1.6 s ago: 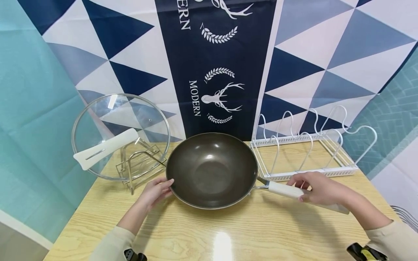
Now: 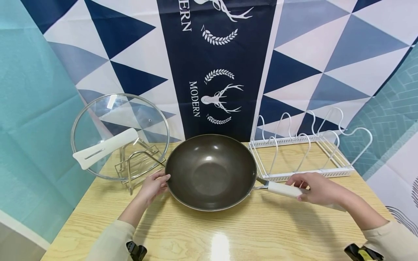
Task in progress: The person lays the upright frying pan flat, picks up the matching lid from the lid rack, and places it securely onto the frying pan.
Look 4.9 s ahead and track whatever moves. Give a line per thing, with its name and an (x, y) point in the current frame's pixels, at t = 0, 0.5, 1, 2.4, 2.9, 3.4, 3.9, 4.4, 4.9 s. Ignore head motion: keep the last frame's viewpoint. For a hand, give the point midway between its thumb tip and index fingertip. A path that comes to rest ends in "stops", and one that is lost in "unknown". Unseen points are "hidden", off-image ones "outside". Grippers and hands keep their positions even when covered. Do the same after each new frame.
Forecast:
left hand: (176, 175) (175, 176) (175, 176) (177, 179) (176, 180) (176, 180) stops

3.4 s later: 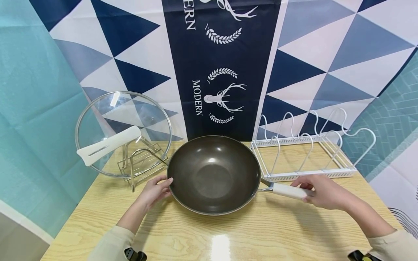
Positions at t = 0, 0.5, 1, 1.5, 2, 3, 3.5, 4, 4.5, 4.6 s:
left hand: (178, 178) (178, 179) (178, 180) (178, 181) (177, 184) (177, 188) stops
right hand: (305, 195) (304, 194) (305, 193) (305, 191) (303, 189) (303, 184) (302, 182) stops

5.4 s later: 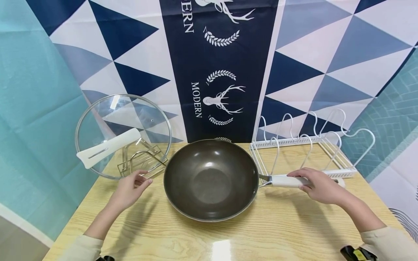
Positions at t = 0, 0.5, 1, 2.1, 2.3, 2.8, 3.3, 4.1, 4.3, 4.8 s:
left hand: (156, 176) (143, 169) (132, 163) (117, 149) (116, 148) (118, 147) (119, 149) stops

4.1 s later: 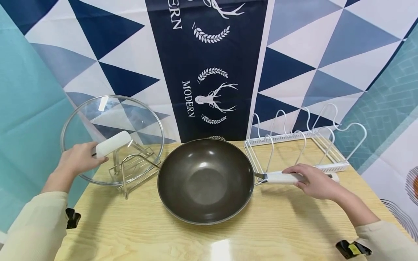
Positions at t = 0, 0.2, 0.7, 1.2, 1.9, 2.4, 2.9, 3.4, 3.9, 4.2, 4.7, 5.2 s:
glass lid with white handle: (112, 140) (112, 140) (112, 140) (112, 140) (112, 141) (108, 132) (101, 126) (92, 117) (85, 107) (83, 102) (93, 98) (96, 101)
left hand: (111, 155) (112, 154) (110, 155) (110, 156) (108, 158) (104, 153) (98, 151) (91, 146) (86, 139) (85, 138) (94, 135) (98, 138)
right hand: (296, 177) (296, 178) (295, 179) (294, 177) (287, 175) (280, 167) (270, 165) (267, 164) (264, 163) (260, 162) (248, 155) (242, 150)

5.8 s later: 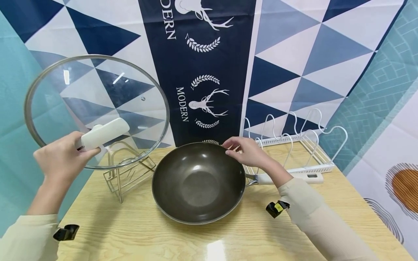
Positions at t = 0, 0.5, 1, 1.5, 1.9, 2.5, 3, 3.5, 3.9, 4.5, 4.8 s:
glass lid with white handle: (97, 112) (105, 114) (110, 115) (114, 115) (119, 116) (128, 119) (133, 120) (137, 122) (140, 123) (146, 124) (151, 126)
left hand: (96, 148) (103, 147) (109, 147) (110, 148) (112, 148) (120, 149) (124, 150) (127, 152) (130, 151) (136, 152) (139, 152)
right hand: (232, 150) (225, 147) (219, 146) (218, 146) (216, 145) (213, 142) (211, 137) (211, 135) (212, 134) (213, 133) (215, 135)

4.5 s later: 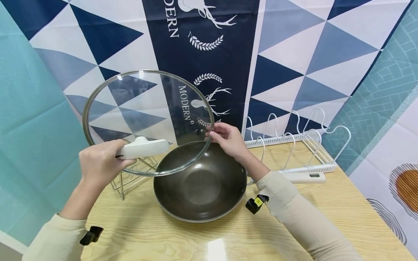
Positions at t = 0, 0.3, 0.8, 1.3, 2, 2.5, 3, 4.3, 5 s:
glass lid with white handle: (149, 123) (153, 124) (156, 125) (160, 130) (164, 136) (165, 139) (168, 147) (168, 155) (171, 158)
left hand: (138, 149) (142, 150) (142, 148) (144, 148) (148, 150) (150, 151) (151, 154) (153, 159) (156, 160)
right hand: (215, 132) (217, 134) (220, 136) (222, 138) (228, 139) (227, 144) (229, 146) (254, 156) (272, 161)

